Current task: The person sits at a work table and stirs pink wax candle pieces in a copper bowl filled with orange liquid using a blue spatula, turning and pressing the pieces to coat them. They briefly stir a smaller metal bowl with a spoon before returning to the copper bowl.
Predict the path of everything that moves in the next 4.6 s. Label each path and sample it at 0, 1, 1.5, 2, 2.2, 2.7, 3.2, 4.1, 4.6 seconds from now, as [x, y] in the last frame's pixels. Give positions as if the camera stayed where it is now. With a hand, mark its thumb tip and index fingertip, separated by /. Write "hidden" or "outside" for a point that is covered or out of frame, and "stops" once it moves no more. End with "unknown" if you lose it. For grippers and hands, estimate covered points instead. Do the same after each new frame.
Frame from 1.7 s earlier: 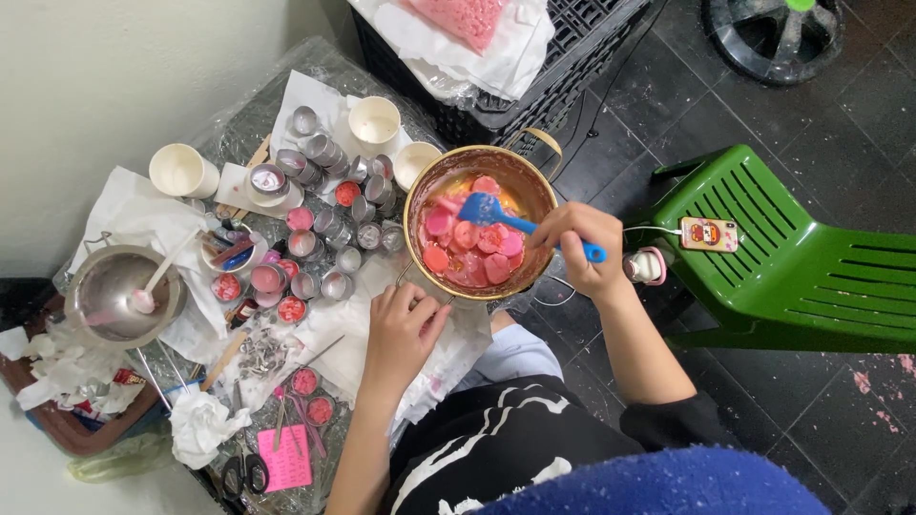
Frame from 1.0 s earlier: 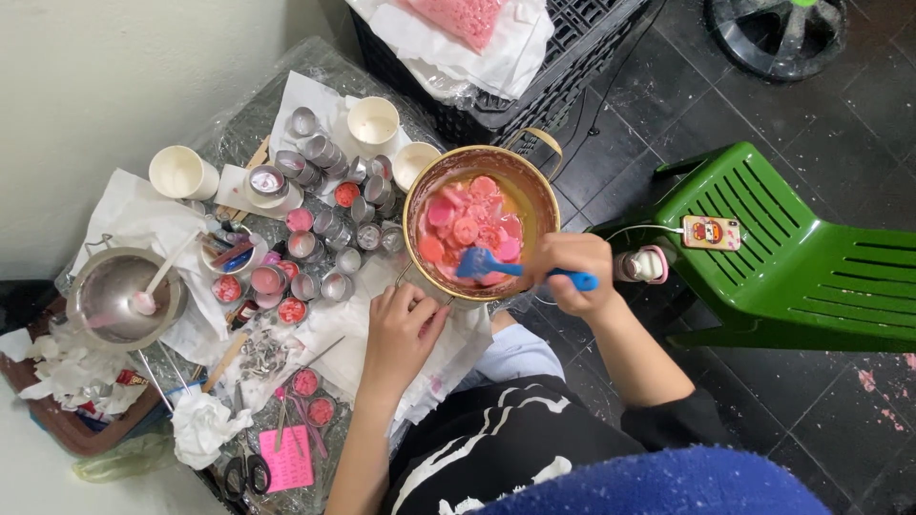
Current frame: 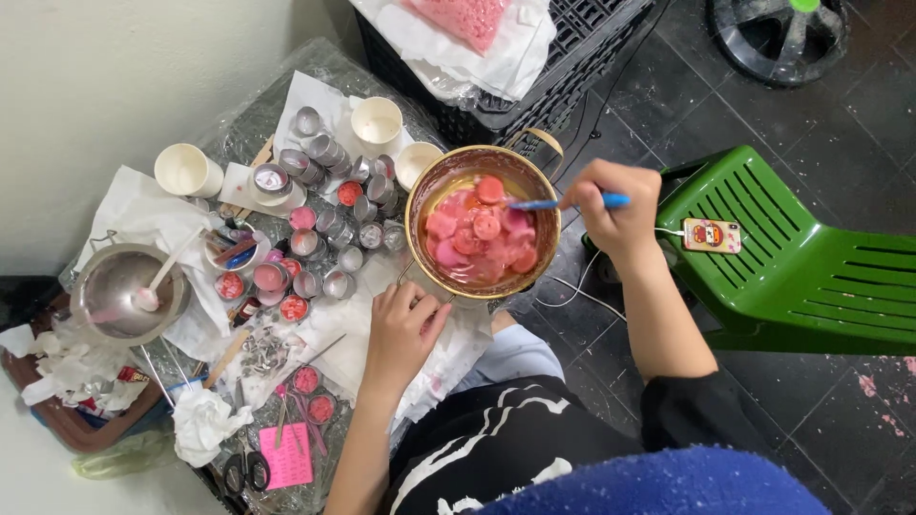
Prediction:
blue spatula: [561, 203] [547, 182] [562, 241] [548, 218] [542, 185] [535, 263] [542, 192] [509, 257] [518, 189]
right hand: [576, 178]/[574, 197] [577, 169]/[568, 178] [561, 231]/[566, 238] [578, 197]/[565, 208] [562, 172]/[557, 182] [541, 245]/[537, 258] [574, 171]/[561, 185] [522, 242]/[517, 250] [548, 170]/[537, 182]

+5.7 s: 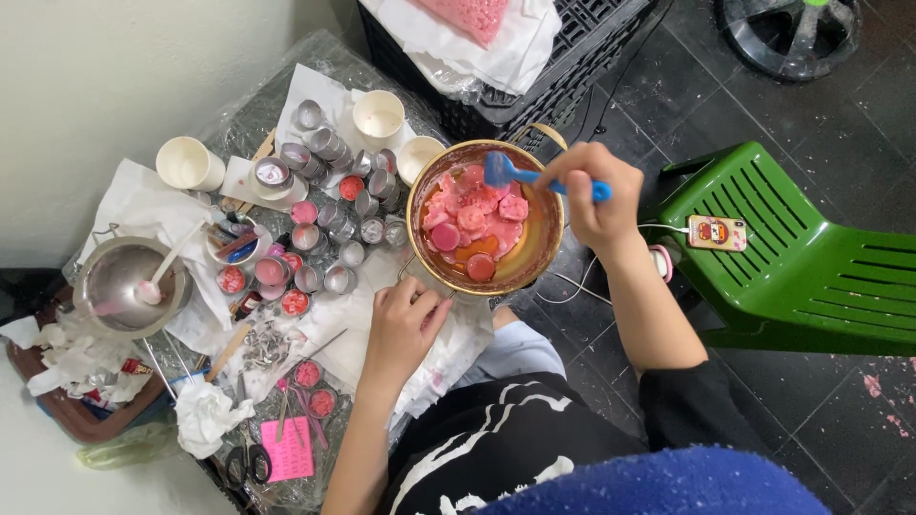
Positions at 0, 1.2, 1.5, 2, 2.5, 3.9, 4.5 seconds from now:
blue spatula: [544, 180] [563, 227] [530, 245] [528, 182] [578, 242] [544, 239] [534, 184]
right hand: [575, 162]/[561, 173] [593, 201]/[585, 221] [556, 232]/[547, 244] [546, 160]/[542, 175] [619, 226]/[600, 233] [565, 213]/[557, 231] [558, 160]/[550, 177]

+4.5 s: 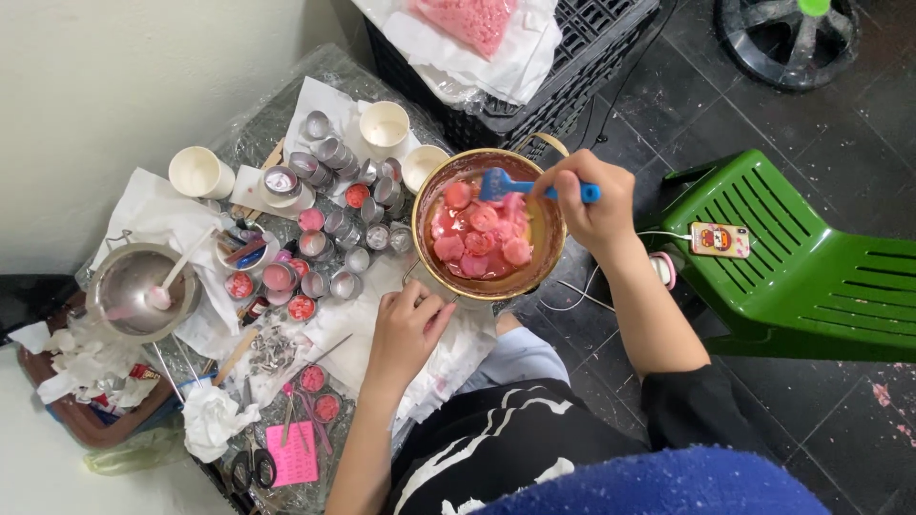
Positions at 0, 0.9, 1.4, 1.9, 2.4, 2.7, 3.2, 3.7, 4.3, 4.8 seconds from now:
blue spatula: [537, 187] [549, 227] [561, 198] [521, 259] [543, 194] [531, 194] [527, 185] [508, 195] [565, 267] [555, 178]
right hand: [560, 165]/[552, 181] [590, 207]/[573, 217] [578, 181]/[568, 195] [539, 245]/[532, 251] [592, 183]/[582, 189] [565, 175]/[557, 185] [563, 165]/[555, 174] [524, 187]/[517, 193] [572, 256]/[568, 264] [566, 166]/[591, 154]

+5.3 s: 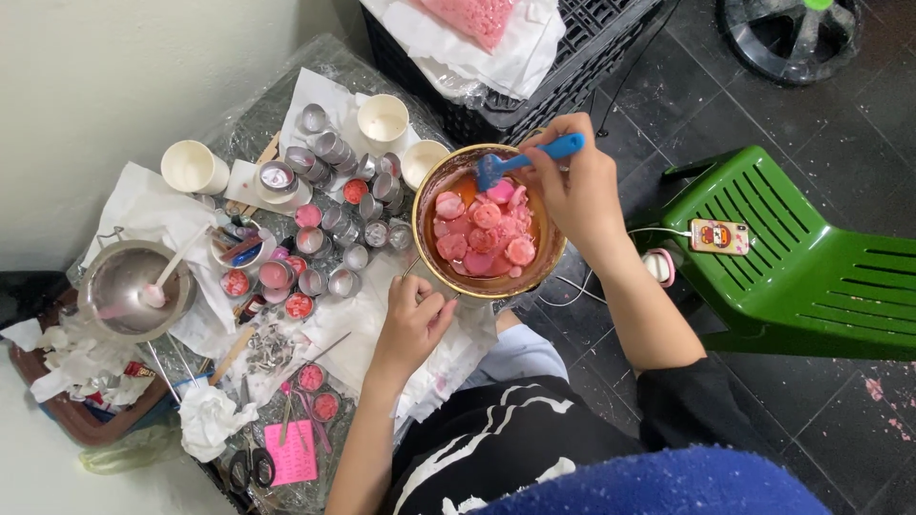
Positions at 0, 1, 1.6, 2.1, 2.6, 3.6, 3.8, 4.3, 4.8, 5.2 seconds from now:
blue spatula: [525, 159] [458, 212] [556, 163] [564, 174] [575, 201] [553, 248] [538, 249] [543, 233] [509, 244] [595, 229]
left hand: [453, 305]/[437, 311] [451, 306]/[436, 311] [454, 307]/[434, 312] [460, 308]/[448, 303] [460, 308]/[448, 303] [461, 316]/[456, 294] [463, 317]/[458, 292] [460, 310]/[453, 296] stops
right hand: [534, 150]/[548, 137] [463, 202]/[463, 197] [568, 157]/[574, 148] [562, 173]/[573, 162] [571, 176]/[580, 180] [543, 218]/[550, 227] [539, 221]/[548, 230] [557, 236]/[562, 226] [526, 254]/[520, 251] [631, 231]/[609, 227]

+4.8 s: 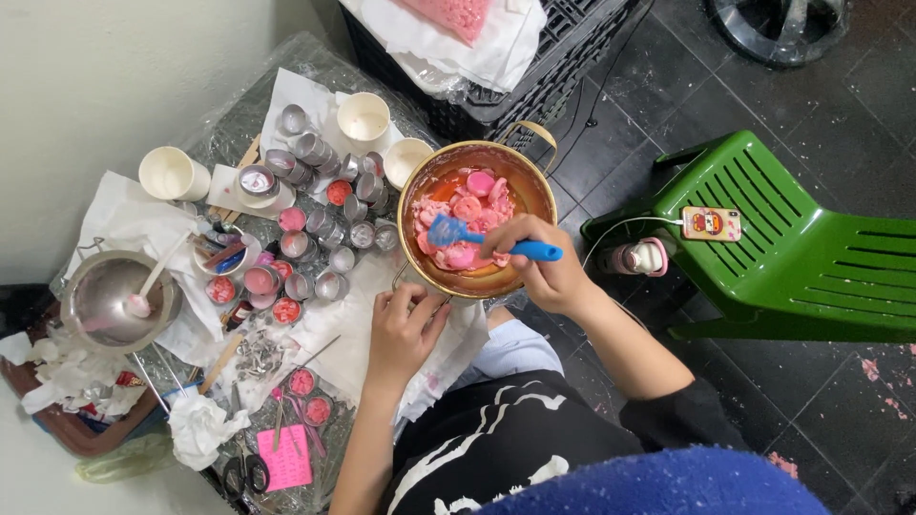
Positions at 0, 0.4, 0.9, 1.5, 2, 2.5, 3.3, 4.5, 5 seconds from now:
blue spatula: [494, 242] [582, 223] [500, 233] [570, 205] [518, 163] [463, 169] [477, 210] [556, 233] [496, 221]
pink wax candle pieces: [464, 220] [482, 221] [477, 233] [476, 224] [460, 224] [464, 227] [460, 227] [474, 228] [471, 227]
left hand: [448, 308]/[441, 298] [449, 307]/[441, 298] [448, 308]/[442, 301] [448, 308]/[440, 305] [451, 309]/[435, 314] stops
right hand: [511, 252]/[505, 248] [617, 225]/[596, 220] [527, 232]/[516, 230] [572, 195]/[581, 194] [524, 152]/[527, 149] [467, 163]/[467, 161] [489, 224]/[491, 218] [590, 225]/[578, 226] [525, 215]/[518, 219]

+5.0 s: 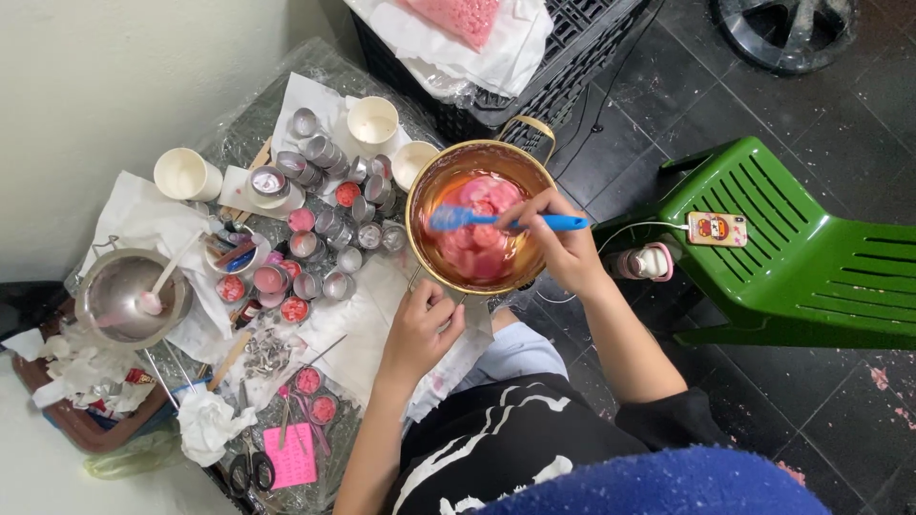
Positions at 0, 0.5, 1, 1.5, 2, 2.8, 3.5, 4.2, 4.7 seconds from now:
blue spatula: [505, 220] [585, 196] [519, 248] [561, 195] [566, 248] [527, 253] [519, 216] [526, 218] [568, 249]
right hand: [534, 214]/[527, 219] [617, 187]/[604, 196] [540, 230]/[539, 245] [586, 188]/[576, 200] [587, 226]/[577, 248] [548, 242]/[547, 255] [535, 222]/[533, 229] [543, 220]/[534, 224] [586, 237]/[575, 250]

